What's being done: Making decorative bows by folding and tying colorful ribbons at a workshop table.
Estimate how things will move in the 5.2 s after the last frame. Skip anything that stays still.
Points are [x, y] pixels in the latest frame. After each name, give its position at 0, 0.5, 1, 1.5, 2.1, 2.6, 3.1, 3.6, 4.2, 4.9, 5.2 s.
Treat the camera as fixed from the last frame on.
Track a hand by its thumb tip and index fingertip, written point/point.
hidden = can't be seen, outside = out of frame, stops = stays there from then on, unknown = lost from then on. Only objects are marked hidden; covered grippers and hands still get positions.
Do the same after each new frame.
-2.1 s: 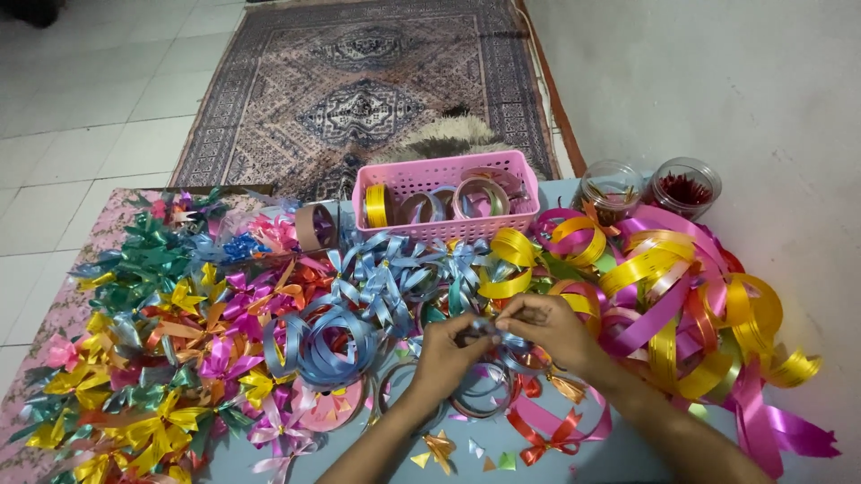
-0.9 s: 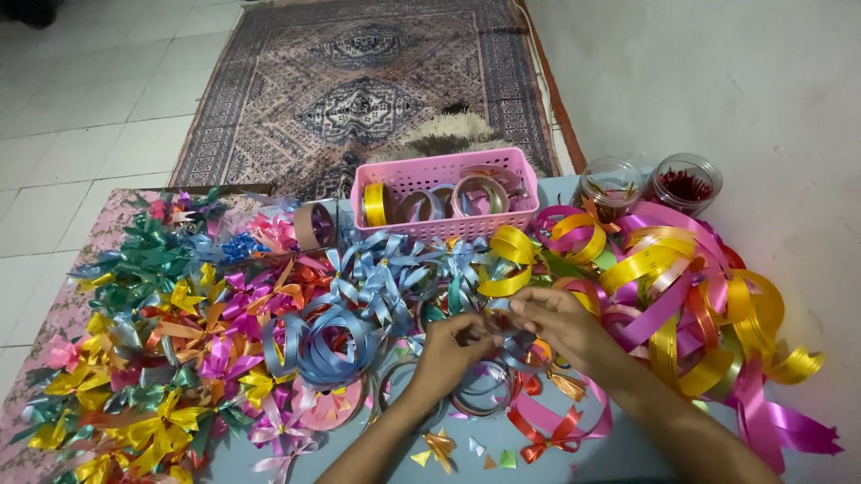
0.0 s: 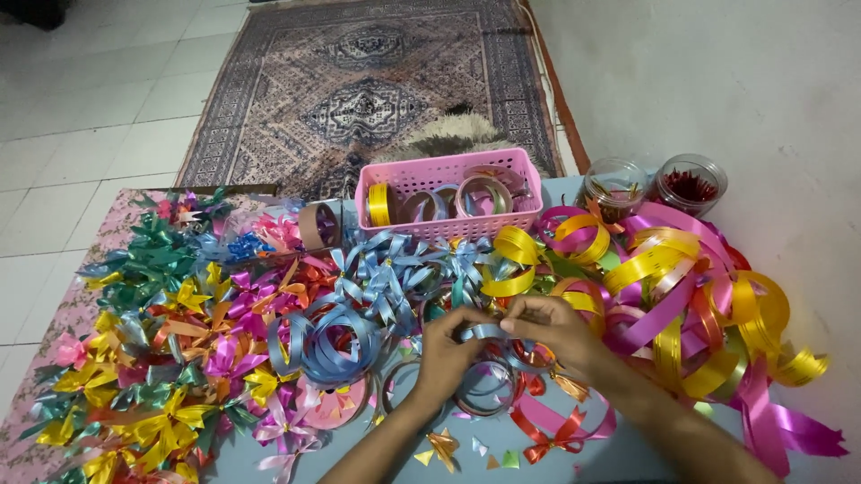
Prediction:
light blue ribbon piece: [487, 331] [490, 315] [492, 313] [466, 284] [465, 294] [467, 293] [469, 289] [477, 295] [479, 293] [471, 279] [468, 278]
left hand: [484, 344]/[493, 327] [482, 317]/[469, 316] [488, 319]/[474, 316] [479, 296]/[476, 292] [463, 298]/[469, 294] [467, 301]/[470, 287] [470, 294]/[471, 285] [478, 298]/[476, 292] [477, 307]/[475, 298] [468, 289]/[464, 282] [462, 286]/[459, 281]
right hand: [507, 329]/[511, 331] [501, 330]/[500, 318] [512, 292]/[499, 300] [476, 271]/[475, 275] [475, 292]/[474, 282] [479, 289]/[477, 280] [484, 289]/[482, 280] [486, 296]/[483, 290] [489, 292]/[483, 280] stops

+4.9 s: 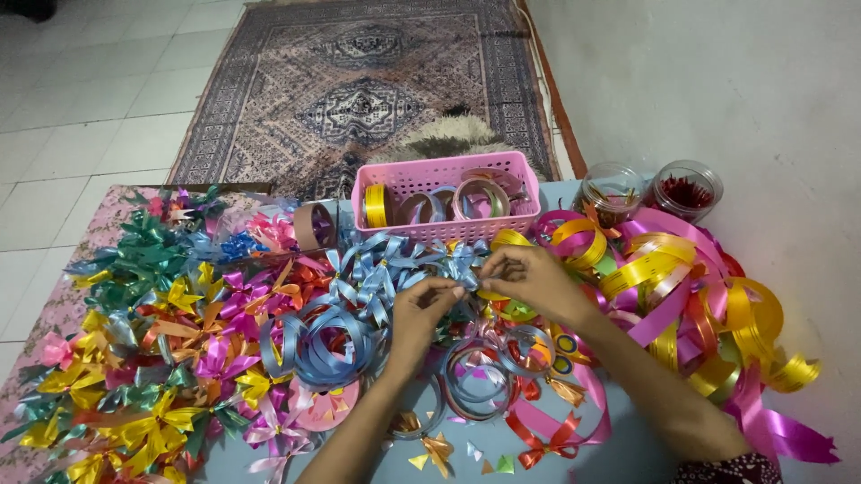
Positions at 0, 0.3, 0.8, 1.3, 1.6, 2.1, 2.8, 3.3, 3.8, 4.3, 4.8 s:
light blue ribbon piece: [468, 284] [465, 282] [456, 278] [454, 274] [460, 280] stops
gold twist tie: hidden hidden hidden hidden hidden hidden hidden hidden [611, 179] [613, 186] [565, 200]
left hand: [465, 293]/[461, 286] [459, 290]/[456, 286] [452, 285]/[450, 284] [447, 283]/[445, 281] [457, 288]/[453, 287] [460, 295]/[457, 289] stops
right hand: [485, 290]/[481, 274] [482, 293]/[480, 279] [461, 309]/[470, 239] [463, 309]/[456, 262] [473, 285]/[469, 278] [582, 195]/[580, 190] [604, 212]/[595, 203] [608, 181]/[603, 183] [616, 178]/[616, 168] [624, 165]/[624, 160] [576, 190]/[577, 172]

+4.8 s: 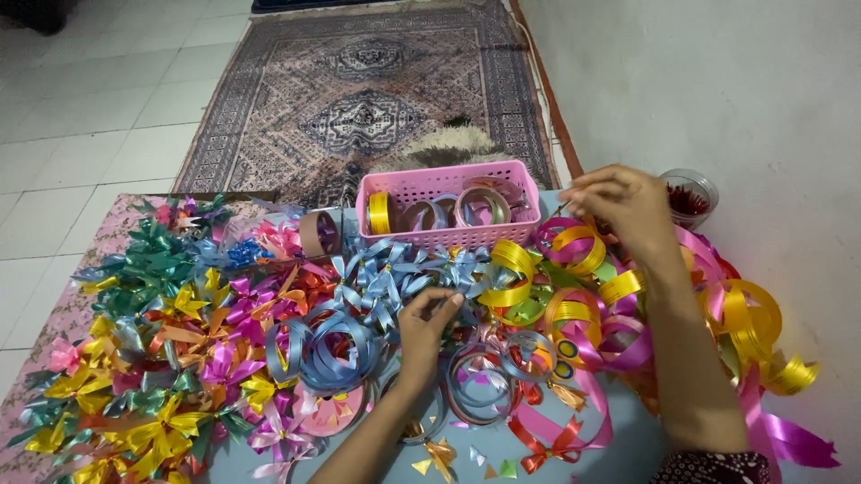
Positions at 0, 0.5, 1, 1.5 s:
light blue ribbon piece: [461, 289] [452, 287] [436, 284] [434, 285]
gold twist tie: [565, 206] [468, 275] [445, 288] [433, 286]
left hand: [459, 301]/[456, 298] [449, 293]/[448, 297] [434, 289]/[433, 289] [434, 288]/[432, 288]
right hand: [576, 195]/[576, 178] [484, 273]/[472, 270] [460, 289]/[452, 274] [449, 293]/[449, 280]

